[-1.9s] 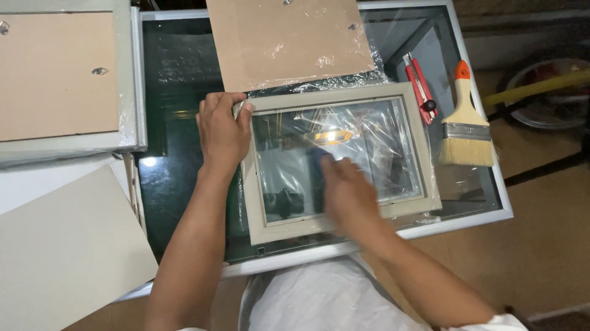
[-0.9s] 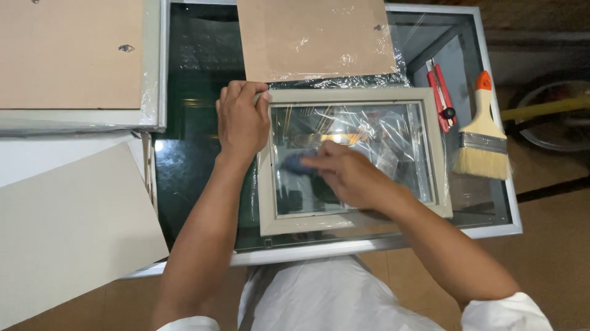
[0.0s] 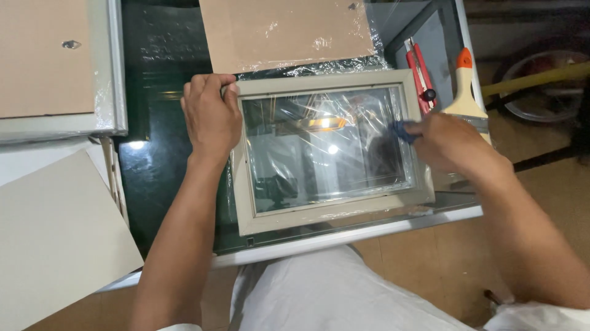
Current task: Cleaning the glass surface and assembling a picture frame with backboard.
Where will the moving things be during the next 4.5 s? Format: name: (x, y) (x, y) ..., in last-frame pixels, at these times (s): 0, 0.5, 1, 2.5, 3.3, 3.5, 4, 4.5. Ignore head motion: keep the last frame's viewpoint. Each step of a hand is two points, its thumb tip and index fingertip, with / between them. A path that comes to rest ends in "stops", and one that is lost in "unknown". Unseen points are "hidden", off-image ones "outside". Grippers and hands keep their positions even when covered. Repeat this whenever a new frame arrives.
blue cloth: (404, 131) (342, 179) (357, 123) (296, 121) (249, 106) (278, 144) (261, 114) (377, 96)
right hand: (431, 146)/(408, 137) (363, 181)/(337, 180) (369, 136)/(364, 129) (304, 146)/(300, 121) (271, 120)/(254, 109) (299, 158)/(281, 142) (272, 136)/(264, 113) (385, 117)/(383, 103)

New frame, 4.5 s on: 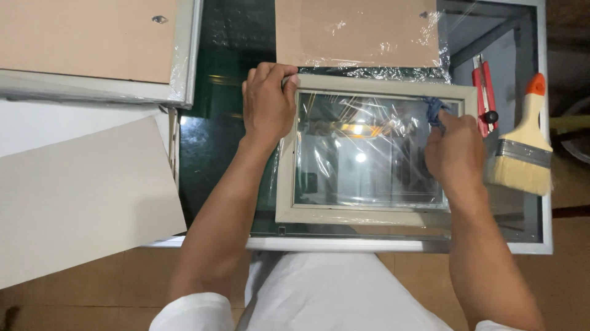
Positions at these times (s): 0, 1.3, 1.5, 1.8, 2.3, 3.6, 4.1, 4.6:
blue cloth: (436, 111) (423, 117) (336, 119) (361, 107) (336, 123) (362, 128) (406, 134) (411, 190)
right hand: (440, 134)/(440, 119) (417, 135)/(423, 120) (336, 145)/(334, 122) (374, 107)/(367, 114) (342, 143)/(335, 122) (372, 149)/(364, 126) (422, 151)/(409, 134) (441, 202)/(415, 192)

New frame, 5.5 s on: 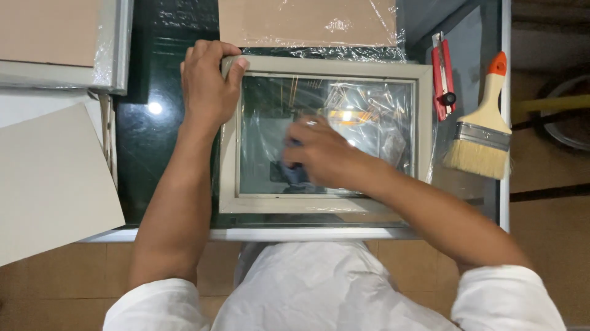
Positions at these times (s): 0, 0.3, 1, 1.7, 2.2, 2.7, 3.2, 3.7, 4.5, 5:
blue cloth: (295, 171) (290, 104) (263, 98) (249, 83) (394, 119) (311, 82) (399, 120) (250, 138) (317, 82) (400, 156)
right hand: (305, 163)/(294, 165) (319, 112)/(294, 105) (274, 121)/(268, 99) (267, 100)/(253, 84) (396, 140)/(397, 125) (320, 103)/(318, 90) (409, 142)/(407, 123) (267, 159)/(259, 138) (333, 109)/(322, 84) (423, 176)/(410, 158)

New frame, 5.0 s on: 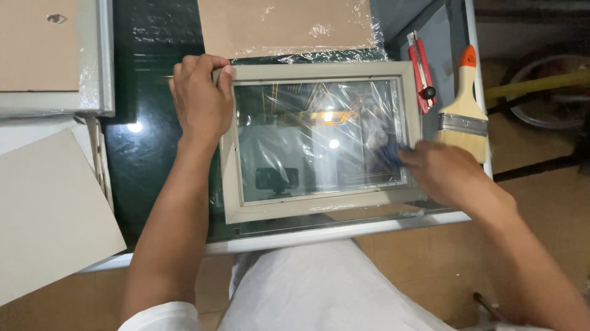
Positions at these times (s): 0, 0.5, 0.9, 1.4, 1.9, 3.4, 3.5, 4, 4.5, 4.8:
blue cloth: (394, 154) (244, 164) (379, 114) (350, 92) (239, 91) (395, 83) (397, 103) (471, 50) (449, 11) (449, 11)
wide paintbrush with orange-tipped handle: (464, 109) (464, 109) (464, 109) (464, 109) (464, 109) (464, 109) (464, 109) (464, 109) (465, 110) (503, 104)
right hand: (417, 171)/(403, 155) (272, 177)/(247, 161) (388, 141)/(382, 120) (358, 103)/(350, 108) (261, 113)/(245, 94) (398, 105)/(398, 100) (405, 124)/(400, 125) (470, 67)/(477, 47) (458, 95)/(472, 107) (504, 91)/(518, 89)

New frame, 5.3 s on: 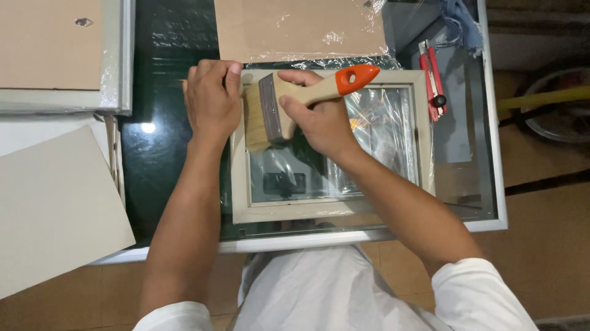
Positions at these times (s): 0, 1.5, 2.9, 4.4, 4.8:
wide paintbrush with orange-tipped handle: (297, 100) (410, 141) (293, 144) (333, 96) (412, 97)
right hand: (286, 102)/(282, 78) (396, 156)/(391, 136) (286, 158)/(269, 140) (329, 101)/(320, 71) (417, 99)/(418, 89)

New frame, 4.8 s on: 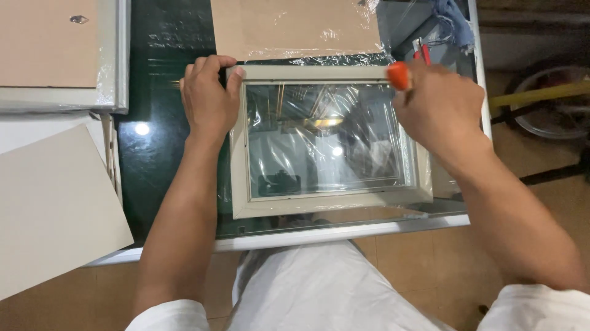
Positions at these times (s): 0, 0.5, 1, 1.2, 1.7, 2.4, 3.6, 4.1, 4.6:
wide paintbrush with orange-tipped handle: (406, 92) (284, 162) (479, 131) (418, 106) (385, 102) (335, 187) (276, 124) (380, 93) (216, 85)
left hand: (237, 73)/(232, 66) (238, 73)/(233, 66) (244, 74)/(233, 64) (246, 75)/(233, 65) (242, 76)/(231, 65) (244, 79)/(231, 67) (275, 131)/(273, 101) (391, 101)/(393, 86) (244, 92)/(240, 64)
right hand: (411, 94)/(411, 84) (276, 165)/(271, 140) (463, 137)/(474, 109) (408, 117)/(408, 92) (373, 114)/(367, 91) (339, 198)/(307, 183) (421, 70)/(418, 47) (439, 74)/(422, 45) (432, 73)/(418, 46)

